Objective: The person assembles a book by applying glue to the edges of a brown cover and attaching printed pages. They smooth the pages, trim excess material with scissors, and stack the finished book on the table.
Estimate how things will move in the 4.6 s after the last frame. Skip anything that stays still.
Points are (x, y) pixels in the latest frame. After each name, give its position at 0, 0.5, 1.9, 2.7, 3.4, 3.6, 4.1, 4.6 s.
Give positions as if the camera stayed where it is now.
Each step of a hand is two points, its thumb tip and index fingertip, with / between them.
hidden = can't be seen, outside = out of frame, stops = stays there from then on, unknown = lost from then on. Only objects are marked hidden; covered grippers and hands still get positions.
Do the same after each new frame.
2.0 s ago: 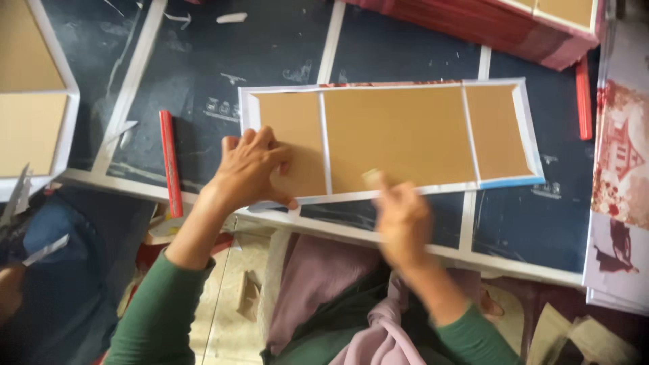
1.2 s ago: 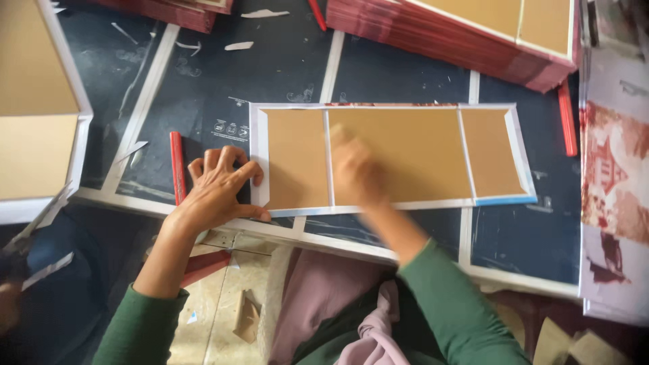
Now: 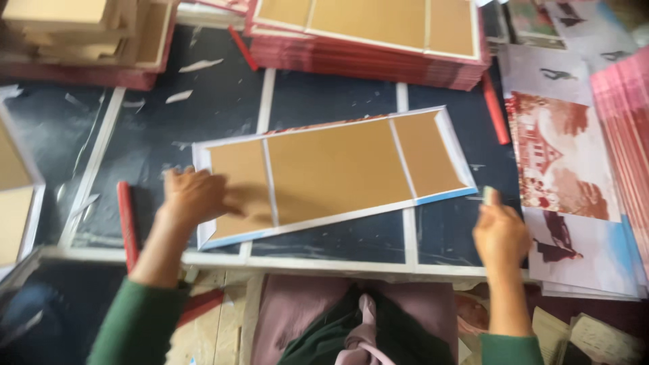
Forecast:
three-panel cardboard cover with printed wrap: (337, 174) (338, 188) (352, 209) (364, 205) (353, 198) stops
pale green folding stick: (491, 199) (494, 198) (432, 246) (394, 242) (320, 214) (314, 160) (320, 209) (228, 221)
left hand: (242, 220)/(223, 199) (324, 169)/(318, 144) (359, 257)/(377, 234) (283, 230)/(266, 195) (290, 223)/(281, 195) (290, 223)/(281, 195) (330, 283)/(319, 257) (331, 295)/(339, 273)
right hand: (487, 213)/(489, 202) (485, 211)/(500, 196) (438, 268)/(434, 243) (393, 254)/(397, 227) (323, 232)/(322, 209) (314, 179)/(316, 156) (331, 231)/(323, 205) (249, 210)/(222, 228)

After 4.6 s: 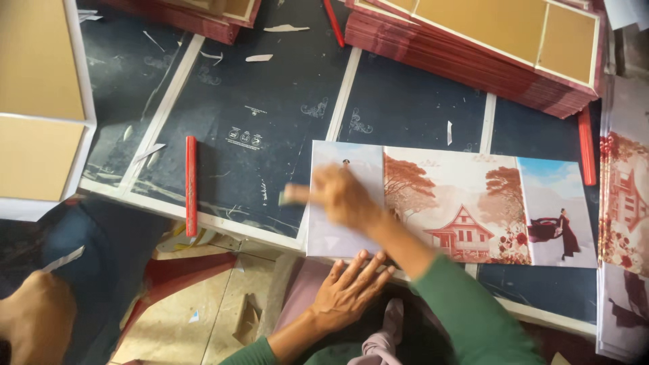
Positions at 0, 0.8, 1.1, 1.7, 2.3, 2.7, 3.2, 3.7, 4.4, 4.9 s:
three-panel cardboard cover with printed wrap: (452, 206) (452, 206) (452, 206) (452, 206) (452, 206) (427, 216) (526, 235) (641, 239) outside outside
pale green folding stick: (292, 197) (527, 148) (493, 218) (530, 188) (437, 258) (560, 246) outside outside outside outside
left hand: (376, 295)/(392, 276) (408, 278)/(403, 248) (362, 224)/(368, 184) (339, 212)/(341, 180) (315, 185)/(310, 160) (304, 182)/(302, 160) (244, 166)/(256, 154) (278, 173)/(281, 161) (286, 179)/(285, 169) (510, 353)/(542, 324)
right hand: (314, 190)/(285, 202) (529, 175)/(527, 145) (507, 242)/(497, 223) (537, 208)/(534, 190) (450, 287)/(440, 251) (533, 247)/(552, 245) outside outside outside unknown

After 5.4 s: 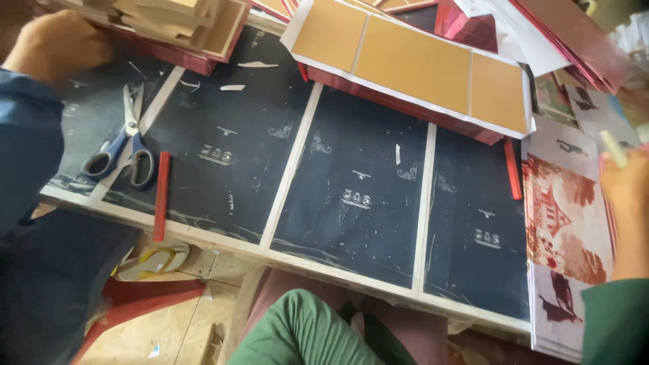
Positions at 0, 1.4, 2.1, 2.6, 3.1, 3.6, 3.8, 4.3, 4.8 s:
three-panel cardboard cover with white paper flaps: (414, 65) (414, 65) (415, 110) (399, 144) (386, 189) (383, 175) stops
pale green folding stick: (615, 150) (542, 194) (454, 257) (461, 330) (518, 338) (470, 285) (440, 291) (442, 279) (439, 273)
left hand: (100, 57)/(102, 72) (166, 187)/(182, 181) (341, 270)/(337, 272) (425, 329)/(427, 261) (416, 312)/(415, 299) (430, 299)/(426, 256) (429, 299)/(424, 262) (394, 316)/(405, 268) (387, 311)/(412, 268)
right hand: (595, 159)/(611, 168) (519, 183)/(513, 188) (439, 246)/(448, 247) (439, 331)/(430, 322) (520, 361)/(523, 347) (471, 310)/(467, 289) (458, 319)/(450, 293) (447, 311)/(438, 288) (447, 313)/(438, 279)

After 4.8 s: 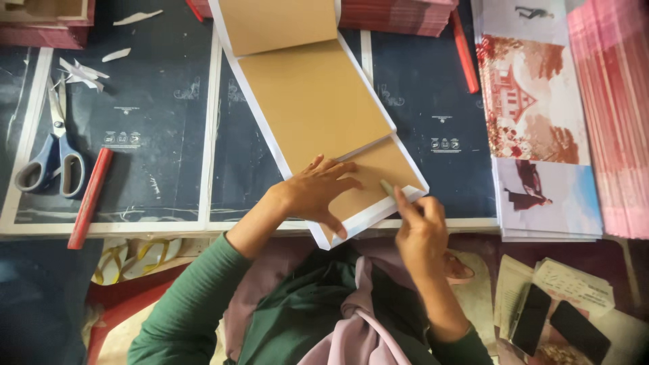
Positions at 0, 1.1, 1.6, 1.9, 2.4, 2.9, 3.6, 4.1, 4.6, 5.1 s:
three-panel cardboard cover with white paper flaps: (314, 103) (310, 184) (321, 189) (311, 151) (329, 139) (296, 150) (270, 150) (274, 144) stops
pale green folding stick: (390, 191) (493, 196) (505, 171) (459, 141) (449, 139) (280, 85) (137, 123) (135, 148) (127, 175) (139, 106)
left hand: (344, 243)/(365, 193) (144, 148)/(113, 143) (145, 242)/(165, 242) (162, 148)/(159, 138) (220, 129)/(194, 115) (189, 140)/(166, 129) (245, 207)/(188, 187) (168, 235)/(122, 219) (149, 256)/(125, 228) (231, 234)/(182, 191)
right hand: (407, 227)/(388, 197) (463, 206)/(466, 204) (474, 184)/(476, 179) (445, 161)/(464, 168) (442, 158)/(467, 157) (304, 101)/(290, 83) (172, 130)/(143, 128) (170, 154)/(140, 154) (162, 173)/(130, 173) (176, 111)/(145, 109)

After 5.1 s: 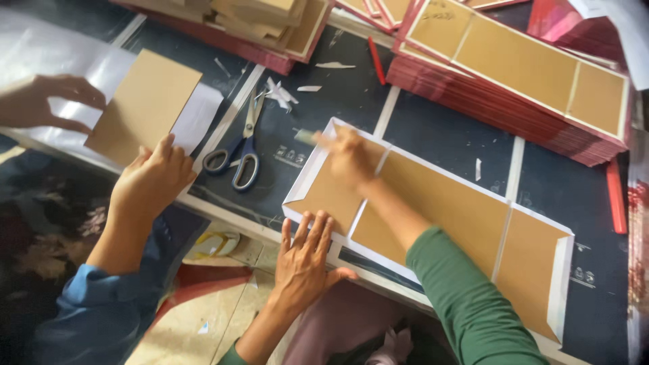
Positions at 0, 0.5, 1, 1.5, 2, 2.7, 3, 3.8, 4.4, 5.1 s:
three-panel cardboard cover with white paper flaps: (431, 215) (431, 215) (428, 229) (429, 228) (428, 230) (428, 230) (428, 230) (398, 220) (406, 224) (427, 216)
pale green folding stick: (309, 138) (539, 196) (588, 233) (601, 224) (587, 196) (524, 237) (594, 264) (581, 249) (561, 230) (570, 234)
thick red stick: hidden hidden hidden hidden hidden (287, 100) (264, 120) stops
left hand: (359, 282)/(330, 226) (351, 297)/(322, 239) (456, 259)/(437, 224) (528, 237)/(538, 215) (528, 240)/(537, 209) (274, 131)/(278, 122) (355, 141)/(352, 110) (514, 250)/(514, 225) (518, 252)/(523, 231) (542, 250)/(548, 226)
right hand: (335, 151)/(314, 142) (540, 227)/(532, 204) (554, 241)/(558, 241) (553, 241)/(567, 223) (583, 216)/(600, 220) (530, 257)/(514, 248) (568, 270)/(579, 273) (549, 261)/(559, 253) (537, 250)/(548, 242) (555, 249)/(571, 236)

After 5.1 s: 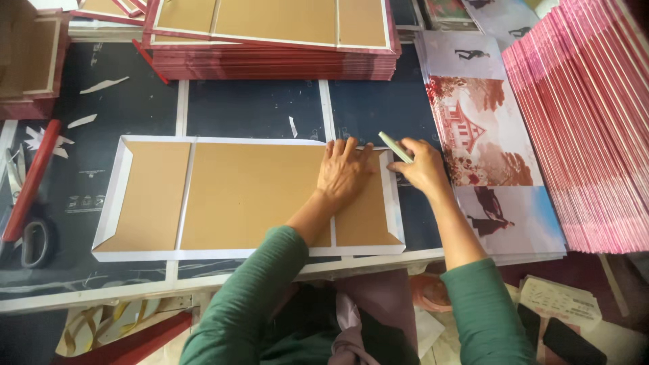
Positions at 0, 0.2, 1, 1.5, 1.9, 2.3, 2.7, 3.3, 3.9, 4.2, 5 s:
pale green folding stick: (396, 149) (399, 135) (374, 143) (332, 144) (376, 140) (345, 141) (314, 144) (246, 151) (250, 146) (220, 153) (230, 144)
left hand: (375, 176)/(371, 152) (370, 174)/(361, 153) (354, 176)/(347, 152) (327, 173)/(322, 151) (322, 186)/(316, 157) (303, 179)/(297, 155) (278, 180)/(270, 156) (253, 184)/(243, 158) (236, 187)/(219, 157) (231, 188)/(221, 162) (191, 200)/(175, 160)
right hand: (391, 167)/(399, 150) (405, 151)/(404, 136) (381, 177)/(381, 153) (342, 177)/(339, 163) (378, 164)/(384, 145) (350, 168)/(351, 147) (318, 173)/(315, 151) (268, 184)/(262, 156) (261, 178)/(255, 151) (240, 185)/(233, 158) (239, 169)/(237, 146)

